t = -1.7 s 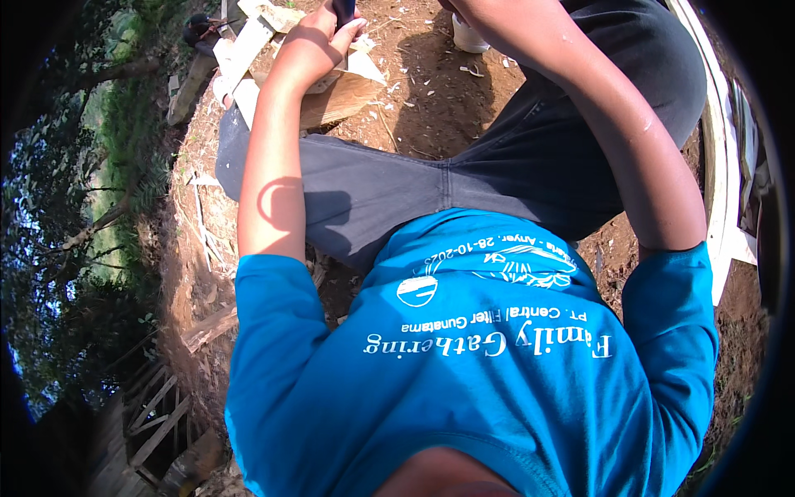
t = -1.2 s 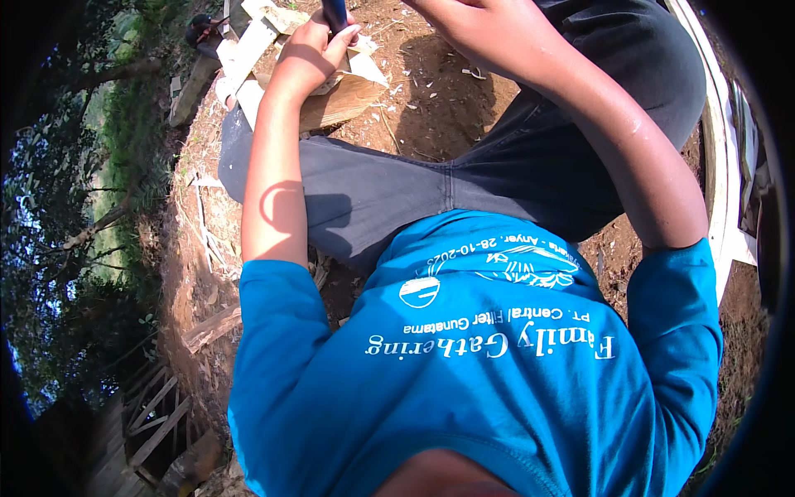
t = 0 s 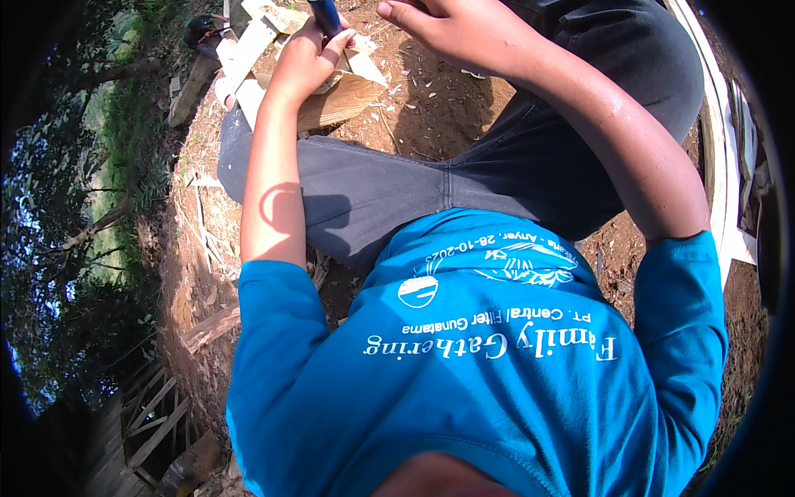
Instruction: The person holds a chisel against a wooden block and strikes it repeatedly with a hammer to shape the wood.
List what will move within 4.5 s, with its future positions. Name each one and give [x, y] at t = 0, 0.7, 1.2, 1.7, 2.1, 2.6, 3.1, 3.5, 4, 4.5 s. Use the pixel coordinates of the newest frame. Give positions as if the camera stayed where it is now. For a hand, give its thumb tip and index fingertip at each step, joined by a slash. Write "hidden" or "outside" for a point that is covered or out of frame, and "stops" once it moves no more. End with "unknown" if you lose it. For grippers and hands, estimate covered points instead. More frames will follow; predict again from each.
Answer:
blue-handled chisel: [329, 22] [347, 30] [345, 14] [350, 14] [340, 21] [335, 26] [344, 28] [347, 25] [342, 24] [344, 32]
left hand: [346, 32]/[343, 30] [364, 42]/[357, 38] [354, 17]/[337, 18] [362, 18]/[350, 12] [350, 27]/[339, 26] [349, 32]/[336, 26] [354, 29]/[346, 17] [357, 26]/[347, 15] [359, 30]/[350, 16] [356, 39]/[347, 31]
right hand: outside outside outside outside outside outside outside [388, 9]/[385, 5] [387, 11]/[395, 3] [402, 26]/[411, 12]

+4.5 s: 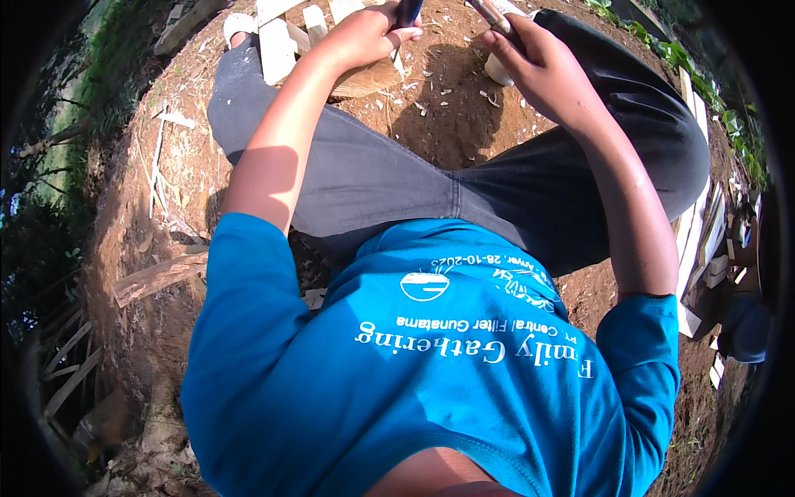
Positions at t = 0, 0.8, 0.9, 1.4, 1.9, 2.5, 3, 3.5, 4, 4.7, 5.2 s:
blue-handled chisel: [406, 15] [399, 8] [399, 7] [394, 2] [411, 6] [409, 6] [407, 8] [405, 7] [399, 8] [397, 8] [420, 10]
wooden-handled hammer: [489, 14] hidden hidden hidden hidden outside outside outside outside outside [544, 22]
left hand: [417, 26]/[408, 15] [422, 16]/[411, 7] [422, 16]/[410, 3] [416, 7]/[408, 7] [427, 12]/[414, 2] [415, 24]/[413, 16] [416, 26]/[410, 21] [417, 24]/[411, 19] [409, 26]/[406, 20] [414, 25]/[412, 17] [429, 30]/[422, 18]
right hand: [485, 39]/[491, 29] [508, 18]/[508, 29] [524, 3]/[520, 13] outside/[516, 11] outside/[521, 2] [497, 18]/[501, 23] [485, 23]/[497, 30] [481, 25]/[492, 25] [479, 25]/[487, 21] [494, 7]/[497, 14] [529, 22]/[529, 22]

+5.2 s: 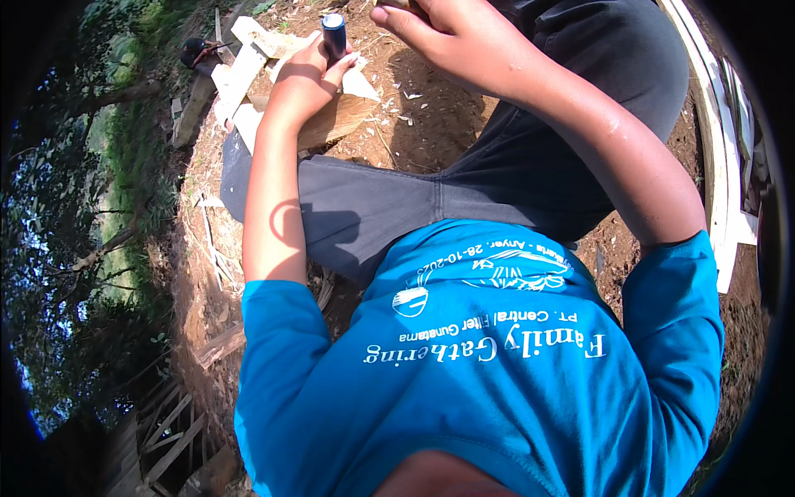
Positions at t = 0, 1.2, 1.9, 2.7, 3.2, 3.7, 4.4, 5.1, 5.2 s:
blue-handled chisel: [335, 45] [327, 59] [329, 40] [330, 45] [323, 47] [316, 51] [317, 51] [334, 57] [334, 60]
wooden-handled hammer: [395, 4] [385, 24] [390, 24] [396, 24] [382, 28] [377, 30] hidden hidden hidden
left hand: [352, 58]/[344, 49] [345, 66]/[340, 60] [346, 52]/[341, 46] [347, 59]/[342, 54] [342, 58]/[338, 52] [336, 61]/[333, 55] [336, 62]/[329, 55] [351, 62]/[341, 58] [349, 61]/[338, 54]
right hand: [377, 17]/[387, 12] [378, 47]/[386, 39] [385, 25]/[384, 14] [393, 35]/[404, 30] [382, 43]/[393, 38] [377, 47]/[382, 38] [382, 35]/[398, 35] [393, 21]/[384, 11] [390, 38]/[389, 22]

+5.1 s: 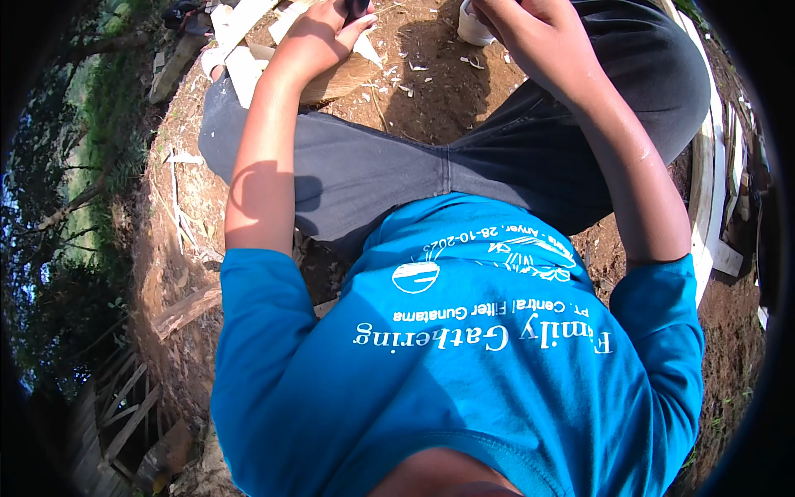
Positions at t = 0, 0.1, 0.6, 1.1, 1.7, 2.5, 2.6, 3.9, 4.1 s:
wooden-handled hammer: hidden hidden [462, 6] [459, 3] [486, 12] [464, 6] [456, 10] [444, 10] [444, 9]
right hand: outside outside [438, 11]/[441, 1] [439, 11]/outside [455, 7]/outside [440, 19]/[445, 15] [440, 20]/[446, 16] [431, 18]/[446, 22] outside

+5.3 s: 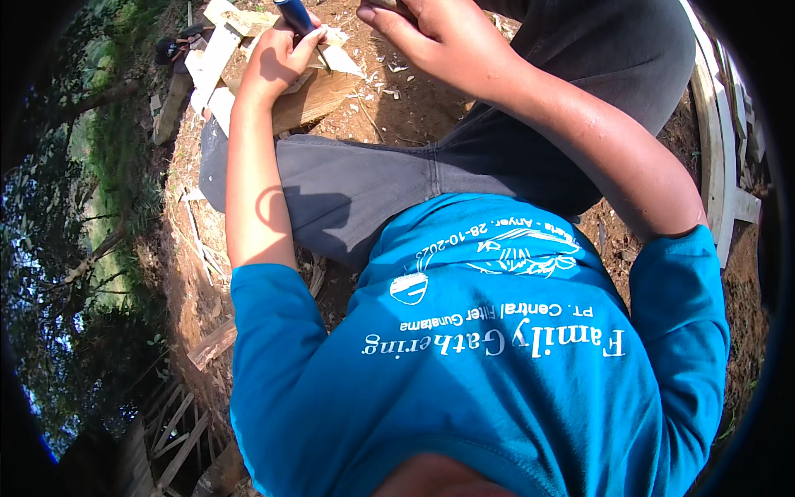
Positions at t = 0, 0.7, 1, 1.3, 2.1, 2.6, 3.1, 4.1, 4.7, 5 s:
blue-handled chisel: [299, 21] [312, 11] [320, 1] [319, 4] [305, 12] [303, 20] [318, 0] [297, 16] [292, 17] [265, 12]
left hand: [315, 30]/[314, 24] [320, 19]/[304, 22] [331, 6]/[321, 7] [328, 12]/[322, 9] [318, 20]/[316, 16] [324, 31]/[322, 24] outside [316, 24]/[311, 20] outside/[256, 3] [279, 11]/[262, 13]
right hand: [371, 15]/[382, 9] outside outside outside outside [359, 7]/[370, 7] outside outside outside outside

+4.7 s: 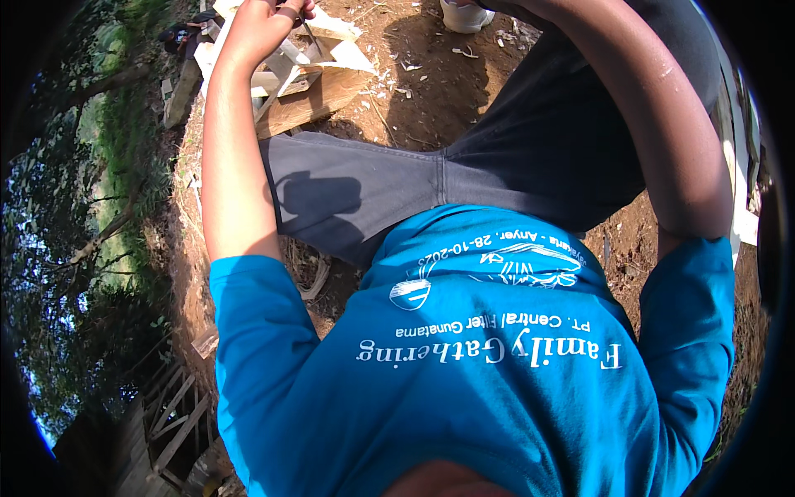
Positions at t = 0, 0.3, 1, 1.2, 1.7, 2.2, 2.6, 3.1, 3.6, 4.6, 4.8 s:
blue-handled chisel: [302, 17] [274, 11] [290, 11] [288, 13] [280, 15] [289, 21] [296, 11] [289, 14] [295, 15] [302, 18] [311, 24]
left hand: outside/[265, 2] [288, 11]/[272, 12] [304, 16]/[268, 5] [307, 15]/[287, 6] [301, 23]/[301, 20] [316, 28]/[316, 27] [307, 23]/[295, 18] [310, 26]/[306, 20] [305, 4]/[287, 6] [313, 25]/[298, 28] [306, 13]/outside

